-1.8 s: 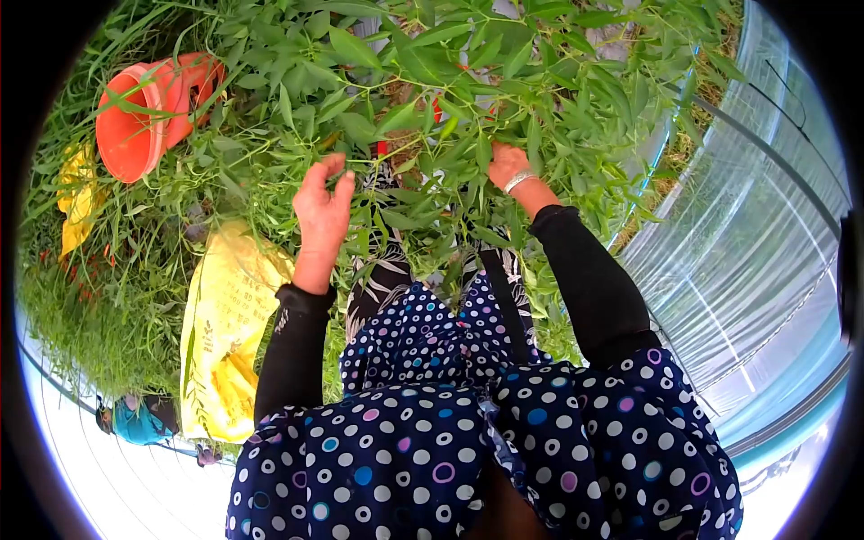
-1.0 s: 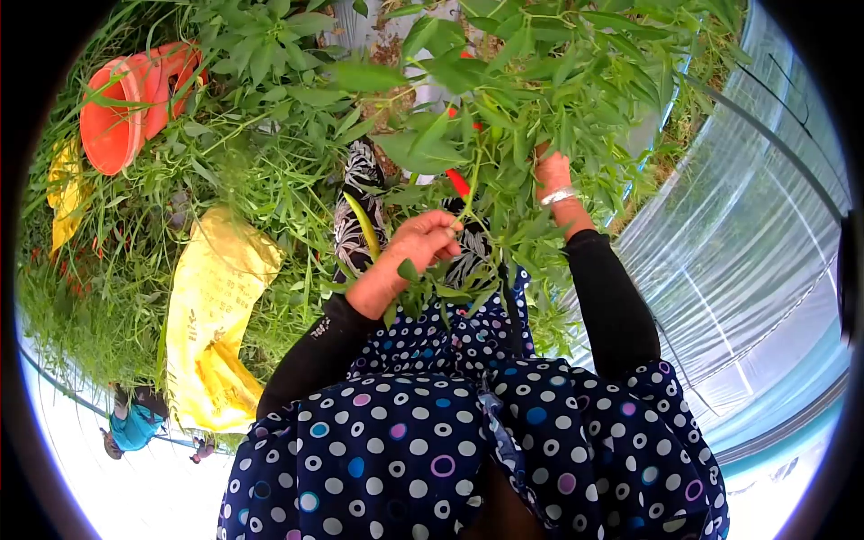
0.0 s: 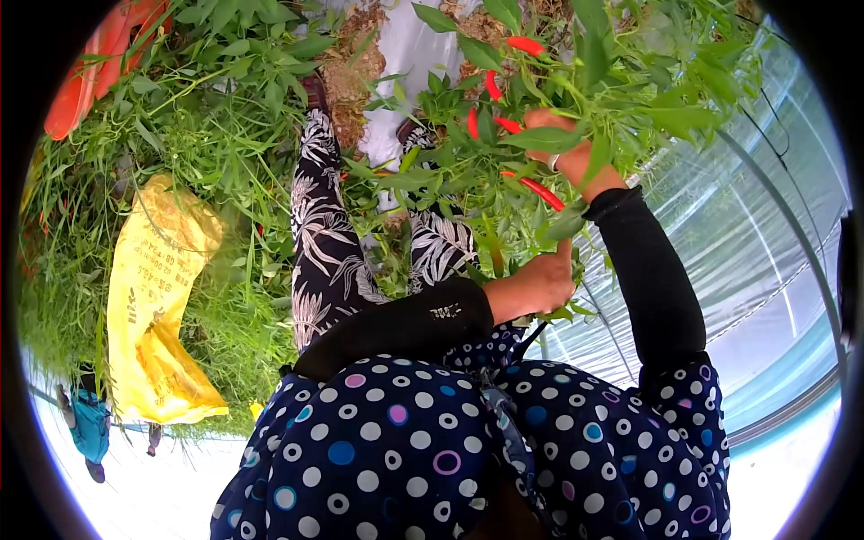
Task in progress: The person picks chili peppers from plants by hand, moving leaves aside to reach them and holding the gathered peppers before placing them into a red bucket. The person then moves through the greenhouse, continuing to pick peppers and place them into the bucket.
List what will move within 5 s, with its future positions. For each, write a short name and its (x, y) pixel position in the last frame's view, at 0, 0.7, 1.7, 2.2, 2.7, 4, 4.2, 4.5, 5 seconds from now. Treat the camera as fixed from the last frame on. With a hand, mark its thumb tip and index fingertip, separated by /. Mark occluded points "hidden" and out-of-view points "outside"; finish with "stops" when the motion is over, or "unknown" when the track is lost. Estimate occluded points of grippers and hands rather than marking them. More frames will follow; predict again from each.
leafy chili plant branch: (587, 135) (563, 120) (564, 113) (560, 104) (534, 110) (366, 82) (418, 89) (497, 82) (532, 111)
handful of red chili peppers: (510, 126) (463, 237) (453, 106) (437, 82) (422, 131) hidden hidden hidden hidden
handful of red chili peppers: (527, 46) (527, 46) (527, 46) (527, 46) (527, 46) (527, 46) (527, 46) (527, 46) (540, 1)
left hand: (561, 284)/(559, 240) (538, 293)/(536, 279) (501, 279)/(534, 238) (494, 271)/(524, 249) (493, 273)/(522, 258) (408, 196)/(438, 199) (448, 209)/(485, 210) (466, 231)/(488, 234) (474, 255)/(496, 253)
right hand: (534, 145)/(525, 127) (466, 217)/(458, 194) (466, 106)/(463, 91) (449, 96)/(462, 89) (441, 133)/(442, 127) unknown

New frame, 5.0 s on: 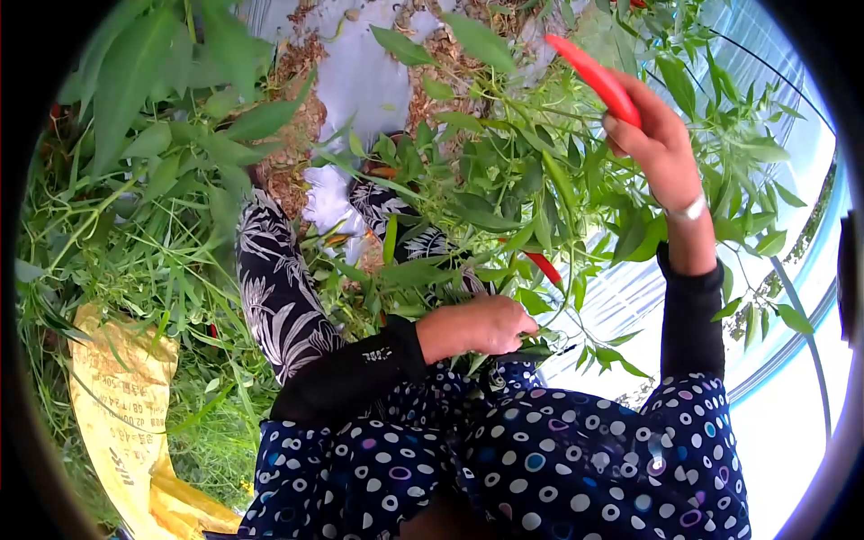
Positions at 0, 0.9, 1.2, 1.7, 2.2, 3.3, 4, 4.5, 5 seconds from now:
leafy chili plant branch: (567, 202) (548, 199) (569, 169) hidden hidden hidden hidden hidden hidden
leafy chili plant branch: (95, 216) (84, 217) (152, 250) (198, 281) (215, 283) (209, 270) (186, 282) (176, 265) (174, 287)
handful of red chili peppers: (598, 81) (529, 274) (523, 271) (326, 330) hidden (121, 306) (102, 318) (101, 267) hidden
right hand: (603, 132)/(601, 87) (538, 281)/(541, 267) (536, 276)/(540, 263) (445, 293)/(400, 274) unknown

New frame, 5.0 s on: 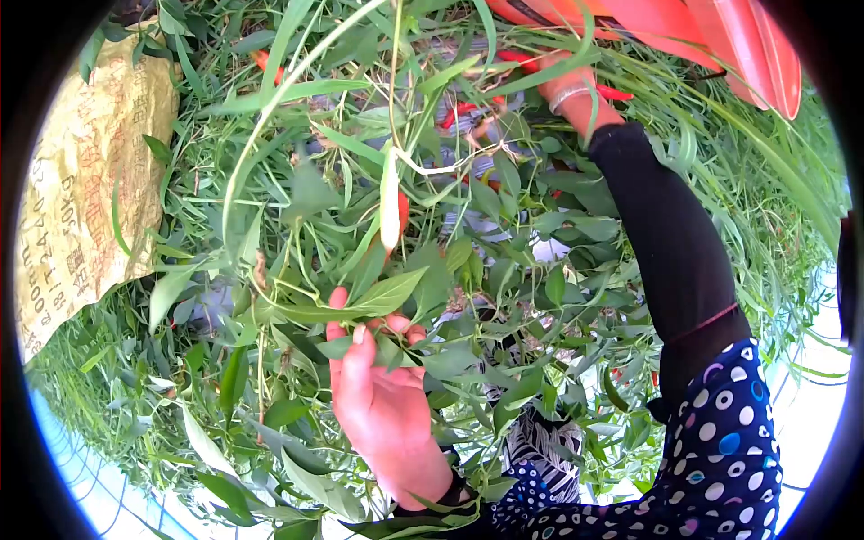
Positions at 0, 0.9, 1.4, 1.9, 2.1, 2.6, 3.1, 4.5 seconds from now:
leafy chili plant branch: (311, 317) (304, 337) (305, 333) (320, 349) (319, 366) (399, 369) (526, 369) hidden
forked chili plant branch: (584, 219) (584, 219) (584, 219) (584, 219) (584, 219) (584, 219) (583, 225) (547, 271)
handful of red chili peppers: (547, 70) (470, 105) (535, 100) (699, 210) hidden hidden hidden hidden
left hand: (360, 330)/(343, 294) (322, 346)/(343, 330) (338, 347)/(347, 314) (341, 353)/(348, 309) (352, 357)/(346, 301) (482, 368)/(413, 297) (587, 346)/(560, 301) (555, 325)/(542, 297)
right hand: (545, 73)/(545, 62) (481, 113)/(475, 98) (536, 125)/(539, 106) (705, 246)/(716, 207) unknown

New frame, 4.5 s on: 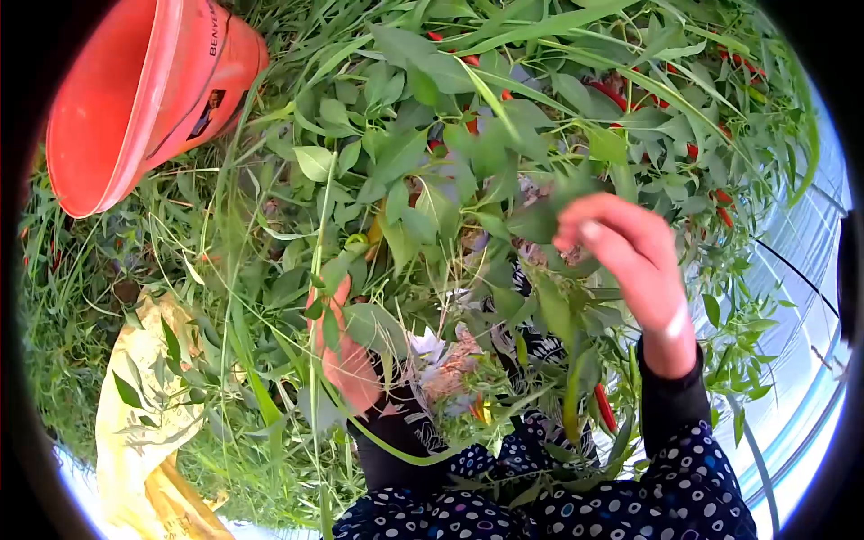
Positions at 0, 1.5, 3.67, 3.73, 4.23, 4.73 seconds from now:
forked chili plant branch: (412, 209) (421, 186) (314, 234) (319, 234) (321, 242) (332, 242)
handful of red and orange chili peppers: hidden hidden (412, 37) (416, 73) (398, 167) (448, 47)
left hand: (327, 285)/(324, 268) (377, 232)/(369, 235) (342, 258)/(359, 258) (345, 257)/(365, 257) (348, 263)/(362, 256) (335, 265)/(352, 258)
right hand: (580, 234)/(564, 223) (459, 210)/(461, 183) outside (334, 32)/(334, 41) (345, 142)/(329, 140) outside

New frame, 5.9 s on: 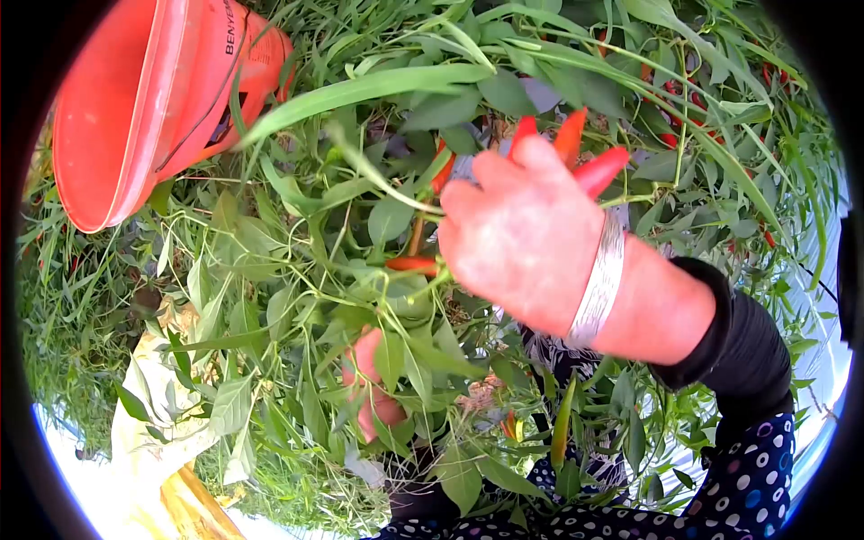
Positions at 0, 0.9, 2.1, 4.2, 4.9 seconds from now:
forked chili plant branch: (358, 283) (345, 324) (308, 287) (341, 307) (300, 313)
handful of red and orange chili peppers: (567, 155) (560, 250) (74, 163) hidden hidden
left hand: (374, 308)/(397, 294) (383, 329)/(403, 312) (367, 323)/(383, 306) (332, 344)/(359, 326) (310, 351)/(339, 324)
right hand: (491, 252)/(497, 246) (495, 368)/(494, 350) unknown

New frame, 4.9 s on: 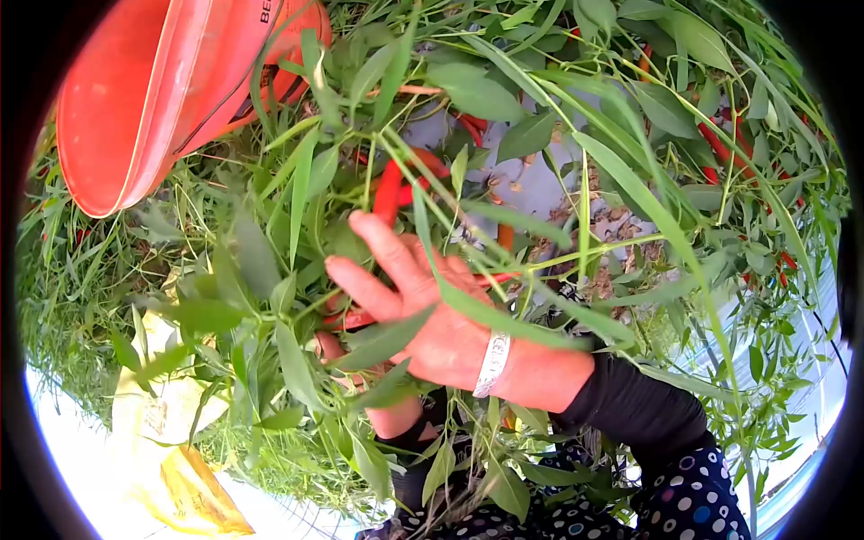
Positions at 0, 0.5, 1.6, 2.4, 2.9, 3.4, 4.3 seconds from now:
forked chili plant branch: (324, 304) (351, 316) (374, 298) (327, 287) (320, 299) (320, 312) (328, 313)
handful of red chili peppers: hidden (376, 295) (246, 459) (341, 306) (393, 334) (379, 255) (335, 200)
left hand: (333, 345)/(365, 317) (312, 321)/(332, 284) (330, 345)/(343, 303) (331, 310)/(342, 282) (337, 328)/(337, 299) (353, 337)/(342, 313) (347, 341)/(347, 315)
right hand: (371, 334)/(354, 258) (479, 173)/(469, 121) (332, 456)/(308, 433) (365, 292)/(353, 269) (404, 308)/(377, 280) (392, 228)/(364, 211) (367, 196)/(366, 176)

